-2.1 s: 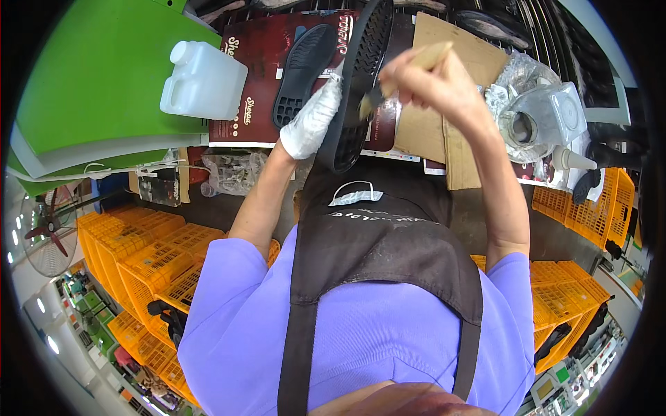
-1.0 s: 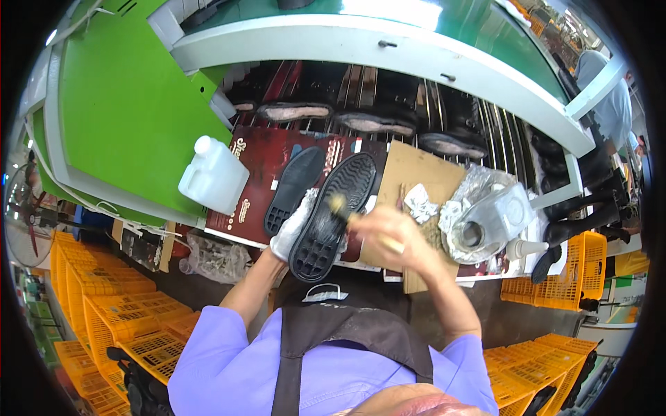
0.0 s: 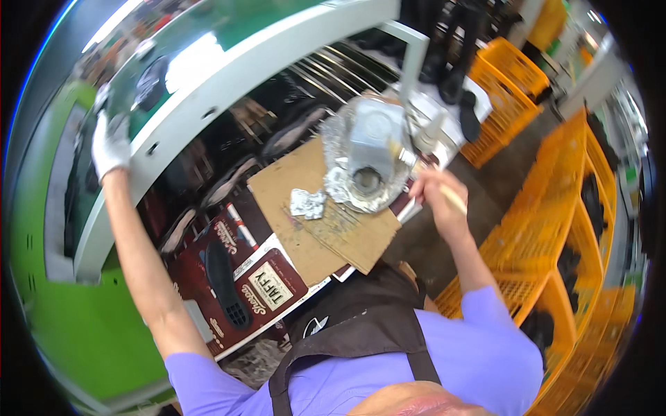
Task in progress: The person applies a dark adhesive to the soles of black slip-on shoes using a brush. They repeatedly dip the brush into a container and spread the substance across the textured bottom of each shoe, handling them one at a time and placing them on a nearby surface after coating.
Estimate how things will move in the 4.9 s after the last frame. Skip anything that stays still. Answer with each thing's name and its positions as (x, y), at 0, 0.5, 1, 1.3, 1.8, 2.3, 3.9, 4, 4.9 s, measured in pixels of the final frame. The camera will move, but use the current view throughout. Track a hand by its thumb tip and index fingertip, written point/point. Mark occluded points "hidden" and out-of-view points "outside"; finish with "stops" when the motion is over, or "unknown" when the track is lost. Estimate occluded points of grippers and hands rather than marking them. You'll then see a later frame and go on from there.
wooden-handled glue brush: (427, 176) (491, 133) (506, 125) (518, 119) (545, 104) (544, 95) (497, 106) (499, 93) outside
black rubber shoe sole: (87, 166) (97, 148) (98, 150) hidden hidden hidden (87, 159) stops
black rubber shoe sole: (468, 116) (470, 115) (489, 114) (507, 117) (510, 155) (500, 157) (427, 67) (432, 56) hidden
left hand: (101, 116)/(111, 111) (104, 116)/(110, 112) (104, 115)/(111, 109) (103, 116)/(111, 111) (103, 115)/(110, 111) (104, 116)/(110, 111) (330, 126)/(330, 113) (300, 116)/(299, 102) (201, 111)/(182, 88)
right hand: (427, 183)/(416, 174) (467, 127)/(483, 129) (495, 126)/(501, 126) (525, 121)/(528, 123) (525, 93)/(522, 94) (519, 80)/(511, 84) (448, 142)/(474, 119) (454, 117)/(480, 99) outside

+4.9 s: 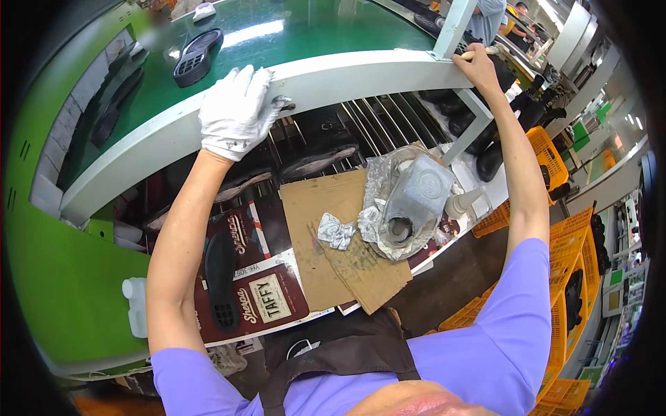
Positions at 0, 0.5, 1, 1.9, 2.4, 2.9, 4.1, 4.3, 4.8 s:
wooden-handled glue brush: (477, 53) (475, 126) (422, 227) (424, 235) (424, 237) (436, 232) (321, 278) (344, 254) (304, 290)
black rubber shoe sole: (220, 279) (220, 279) (219, 277) (234, 276) (271, 270) (260, 268) (273, 288) stops
left hand: (276, 103)/(268, 69) (280, 117)/(265, 85) (230, 281)/(204, 275) (208, 284)/(236, 267) (252, 290)/(281, 263) (295, 280)/(272, 247) (304, 290)/(278, 253) (315, 281)/(283, 251) (275, 285)/(276, 251)
right hand: (454, 55)/(469, 48) (454, 126)/(453, 124) (420, 226)/(413, 222) (415, 229)/(415, 232) (417, 241)/(415, 236) (432, 227)/(428, 227) (328, 275)/(319, 271) (349, 250)/(341, 247) (309, 289)/(301, 284)

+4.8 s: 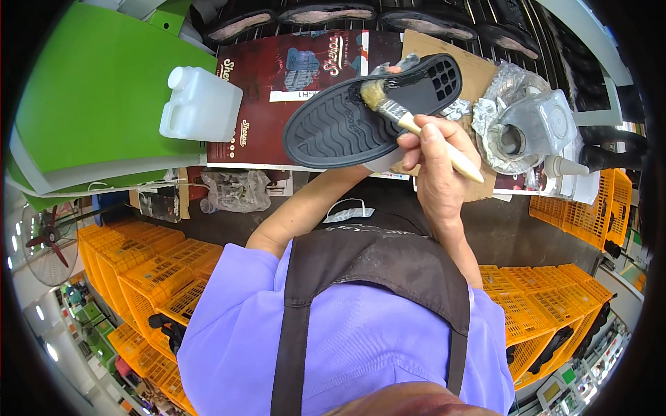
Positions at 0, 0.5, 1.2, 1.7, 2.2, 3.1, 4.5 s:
wooden-handled glue brush: (418, 128) (386, 135) (466, 74) (460, 90) (415, 116) (385, 154) (473, 110)
black rubber shoe sole: (369, 112) (378, 113) (408, 110) (387, 122) (368, 106) (350, 119) (350, 109)
left hand: (382, 106)/(396, 73) (392, 123)/(405, 105) (406, 180)/(411, 154) (356, 120)/(399, 133) (327, 67)/(385, 79) (330, 73)/(366, 79) (332, 83)/(377, 88)
right hand: (426, 128)/(417, 119) (392, 134)/(379, 128) (470, 71)/(457, 63) (464, 85)/(449, 81) (411, 112)/(401, 105) (386, 154)/(375, 146) (486, 125)/(475, 113)

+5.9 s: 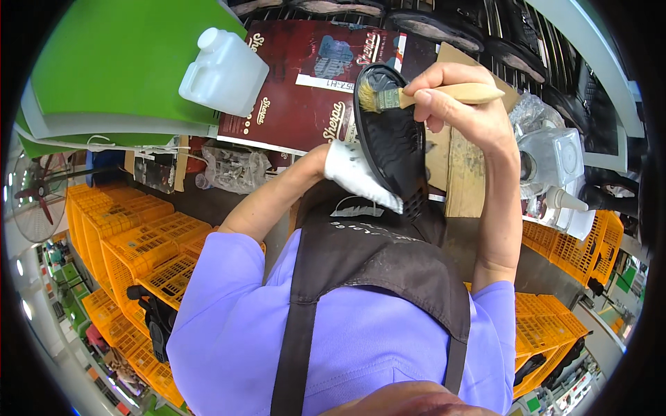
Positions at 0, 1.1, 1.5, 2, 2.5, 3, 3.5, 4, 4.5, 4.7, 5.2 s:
wooden-handled glue brush: (427, 96) (448, 98) (450, 106) (422, 102) (438, 93) (436, 102) (418, 156) (442, 115) (430, 125) (419, 157) (521, 160)
black rubber shoe sole: (393, 137) (369, 136) (363, 120) (370, 121) (368, 122) (362, 133) (362, 107) (371, 101) (374, 102) (384, 96) outside
left hand: (387, 201)/(412, 175) (343, 110)/(387, 126) (341, 105)/(381, 115) (338, 99)/(381, 112) (340, 101)/(379, 103) (333, 102)/(379, 117) (351, 107)/(366, 89) (363, 114)/(370, 83) (353, 93)/(383, 98) (360, 89)/(397, 97) unknown
right hand: (418, 96)/(411, 99) (446, 105)/(443, 92) (444, 102)/(439, 98) (424, 111)/(415, 101) (430, 111)/(423, 98) (435, 111)/(429, 97) (416, 141)/(407, 147) (439, 104)/(430, 108) (434, 135)/(431, 123) (430, 161)/(425, 147) (539, 167)/(533, 156)

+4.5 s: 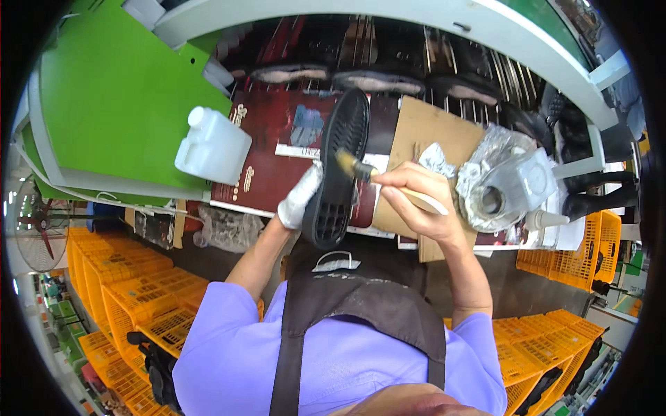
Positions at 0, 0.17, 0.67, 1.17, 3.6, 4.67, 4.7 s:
wooden-handled glue brush: (390, 182) (384, 213) (491, 198) (486, 220) (508, 189) stops
black rubber shoe sole: (337, 168) (345, 163) outside hidden outside hidden hidden
left hand: (317, 164)/(345, 163) (323, 159)/(358, 161) outside outside outside (522, 357)/(529, 350) (506, 369)/(514, 362)
right hand: (384, 194)/(379, 184) (383, 217)/(376, 206) (498, 200)/(491, 191) (487, 219)/(485, 209) (447, 403)/(441, 403) outside outside

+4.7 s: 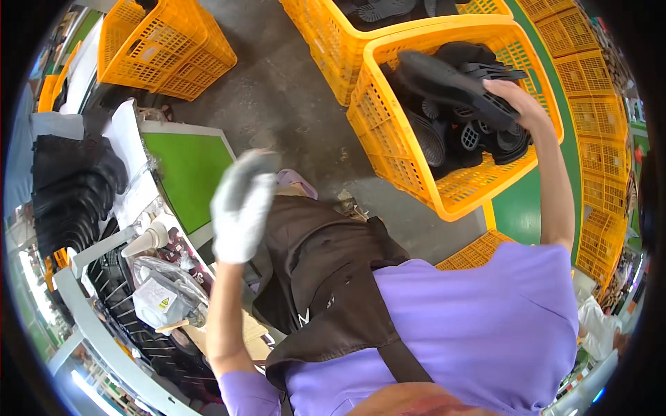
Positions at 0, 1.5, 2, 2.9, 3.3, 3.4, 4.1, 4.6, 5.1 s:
stack of black shoe soles: (456, 88) (304, 222) (292, 211) (258, 260) (220, 317) (224, 318) (254, 350) (278, 378) (274, 386)
left hand: (264, 189)/(251, 157) (297, 227)/(306, 210) (276, 209)/(297, 192) (254, 283)/(248, 243) (238, 314)/(220, 293) (241, 315)/(223, 298) (265, 347)/(247, 327) (282, 378)/(266, 369) (286, 393)/(275, 386)
right hand: (478, 83)/(470, 92) (417, 126)/(431, 108) (440, 106)/(416, 41) (237, 292)/(194, 316) (245, 348)/(211, 309) (256, 345)/(217, 309) (287, 380)/(248, 346) (303, 390)/(258, 376) (297, 381)/(251, 375)

